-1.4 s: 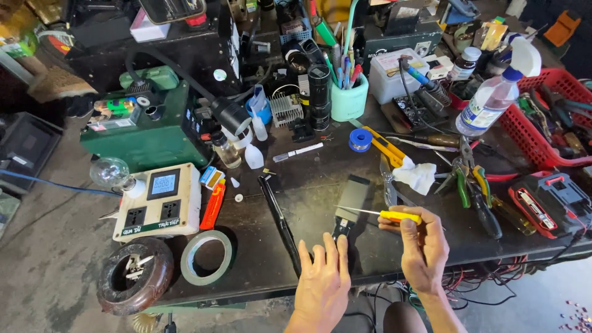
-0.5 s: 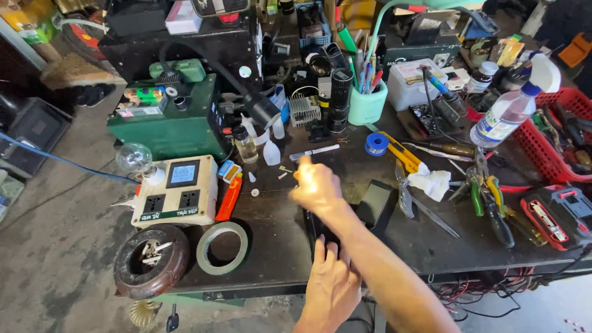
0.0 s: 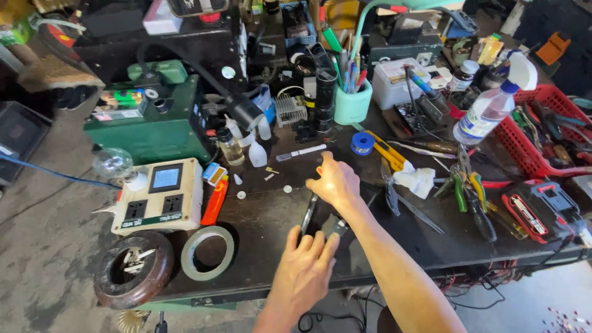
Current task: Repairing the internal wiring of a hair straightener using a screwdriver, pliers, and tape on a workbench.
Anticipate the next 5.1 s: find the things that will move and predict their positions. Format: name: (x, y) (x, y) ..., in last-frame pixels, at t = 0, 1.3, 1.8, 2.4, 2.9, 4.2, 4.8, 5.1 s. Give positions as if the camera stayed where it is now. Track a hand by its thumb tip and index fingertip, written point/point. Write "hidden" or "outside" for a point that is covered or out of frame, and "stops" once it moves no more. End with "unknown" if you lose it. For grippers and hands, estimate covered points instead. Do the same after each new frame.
black hair straightener: (324, 220) (321, 228) (313, 224) (305, 239) (307, 245) (333, 242) stops
left hand: (333, 260)/(336, 235) (340, 258)/(336, 236) (341, 256)/(337, 234) (321, 238)/(318, 249) (327, 239)/(325, 248) (322, 228)/(330, 234) (324, 224)/(329, 231) (332, 216)/(338, 223)
right hand: (312, 180)/(325, 156) (324, 204)/(361, 207) (342, 208)/(329, 198) (330, 206)/(351, 197) (333, 209)/(341, 192) (338, 207)/(330, 184) (341, 206)/(333, 182) (343, 207)/(331, 188)

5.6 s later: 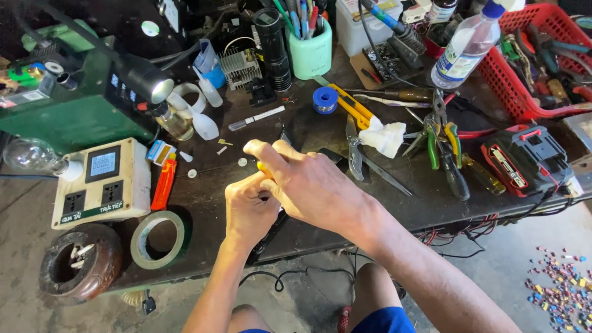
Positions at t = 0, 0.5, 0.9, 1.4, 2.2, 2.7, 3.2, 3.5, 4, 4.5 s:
yellow-handled screwdriver: (264, 168) hidden hidden hidden (241, 206) hidden hidden hidden hidden hidden
black hair straightener: (279, 217) (281, 195) (280, 199) (281, 200) (281, 207) (282, 212) (265, 240) (263, 239) (276, 214) (277, 214)
left hand: (272, 191)/(273, 203) (254, 223)/(258, 231) (248, 228)/(240, 242) (259, 226)/(255, 235) (259, 227)/(257, 235) (251, 228)/(244, 244) (256, 230)/(248, 193) (243, 227)/(241, 222) (250, 226)/(251, 239) (251, 226)/(245, 240)
right hand: (270, 183)/(247, 147) (276, 217)/(229, 198) (237, 211)/(235, 203) (221, 227)/(260, 215) (215, 221)/(259, 199) (240, 216)/(255, 218) (264, 204)/(235, 218) (229, 224)/(233, 218) (262, 219)/(245, 224) (258, 213)/(242, 209)

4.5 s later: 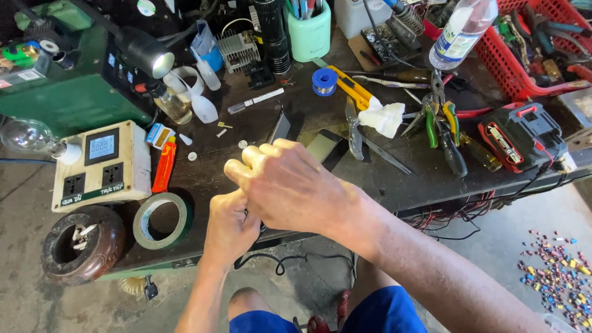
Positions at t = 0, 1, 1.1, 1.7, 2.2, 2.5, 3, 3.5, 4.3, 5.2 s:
yellow-handled screwdriver: hidden (270, 173) (273, 174) (318, 198) (301, 188) (301, 186) (318, 183) (338, 165) (343, 139) (349, 148)
black hair straightener: (279, 194) (268, 205) (270, 206) (270, 193) (269, 191) (269, 190) (271, 190) (271, 190) (276, 188) (272, 192)
black plastic handle cover: hidden (267, 216) (269, 213) (280, 197) (280, 197) (280, 197) (271, 188) (228, 178) stops
left hand: (255, 204)/(250, 217) (263, 212)/(266, 195) (261, 217)/(268, 206) (260, 213)/(265, 210) (257, 214)/(265, 212) (252, 216)/(265, 216) (251, 213)/(255, 207) (215, 210)/(216, 199) (280, 198)/(284, 194) (280, 207)/(282, 200)
right hand: (263, 188)/(248, 183) (263, 188)/(266, 177) (263, 188)/(266, 175) (307, 201)/(308, 185) (292, 190)/(303, 189) (293, 190)/(311, 195) (309, 181)/(315, 185) (325, 164)/(329, 169) (343, 151)/(340, 137) (296, 181)/(308, 151)

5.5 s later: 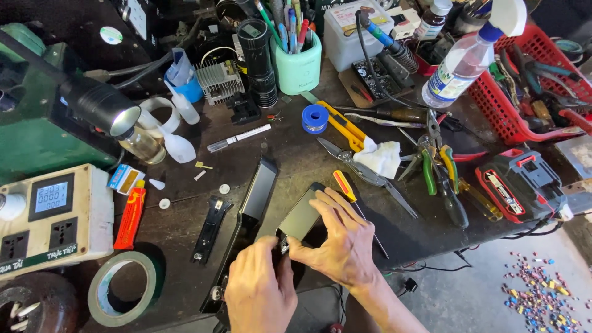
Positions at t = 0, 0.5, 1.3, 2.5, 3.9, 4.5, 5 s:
gold heating plate: (301, 215) (304, 214) (300, 215) (278, 213) (291, 201) stops
left hand: (284, 255)/(276, 242) (282, 239)/(277, 219) (270, 247)/(269, 245) (257, 236)/(252, 227) (297, 250)/(296, 235) (299, 252)/(297, 234) (294, 255)/(294, 235)
right hand: (294, 234)/(312, 203) (311, 224)/(324, 196) (335, 216)/(329, 192) (336, 215)/(329, 196) (310, 214)/(308, 213) (304, 214)/(304, 213) (305, 216)/(305, 217)

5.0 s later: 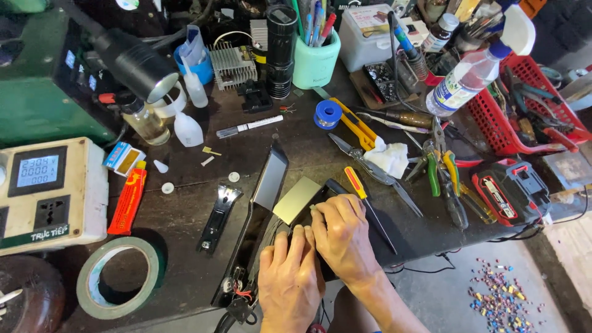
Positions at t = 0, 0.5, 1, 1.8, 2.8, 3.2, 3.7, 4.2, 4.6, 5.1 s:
black hair straightener: (268, 236) (266, 237) (271, 236) (296, 230) (304, 223) (304, 223) (304, 222) (304, 223) (315, 217) (294, 224)
small beige spacer strip: (313, 208) (317, 205) (324, 200) (348, 202) (351, 198) (351, 198) (353, 197) (352, 198) (368, 196) (358, 221)
left hand: (307, 248)/(307, 228) (306, 250)/(305, 229) (311, 254)/(312, 220) (302, 210)/(306, 219) (324, 203)/(322, 208) (313, 206)/(314, 216) (317, 204)/(317, 213) (314, 202)/(317, 208) (323, 204)/(326, 191) (329, 236)/(324, 230)
right hand: (318, 209)/(317, 210) (322, 207)/(320, 204) (329, 203)/(327, 202) (350, 208)/(350, 205) (354, 203)/(353, 200) (354, 204)/(355, 200) (356, 203)/(354, 199) (356, 205)/(354, 200) (371, 200)/(370, 197) (356, 221)/(358, 209)

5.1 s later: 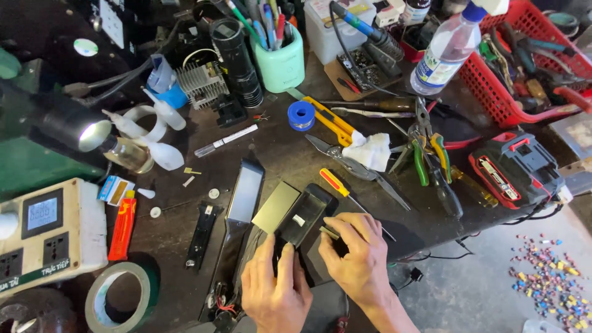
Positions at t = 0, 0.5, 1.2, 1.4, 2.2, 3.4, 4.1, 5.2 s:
black hair straightener: (256, 245) (249, 246) (247, 250) (248, 250) (247, 253) (249, 254) (252, 251) (257, 249)
left hand: (293, 254)/(290, 247) (285, 265)/(283, 251) (283, 264)/(283, 252) (285, 265)/(283, 253) (287, 265)/(283, 255) (288, 264)/(284, 255) (289, 264)/(285, 254) (300, 253)/(301, 224)
right hand: (328, 232)/(326, 220) (296, 224)/(296, 219) (297, 232)/(291, 221) (295, 234)/(288, 225) (320, 227)/(297, 220) (321, 237)/(291, 228) (309, 242)/(291, 228) (341, 219)/(333, 209)

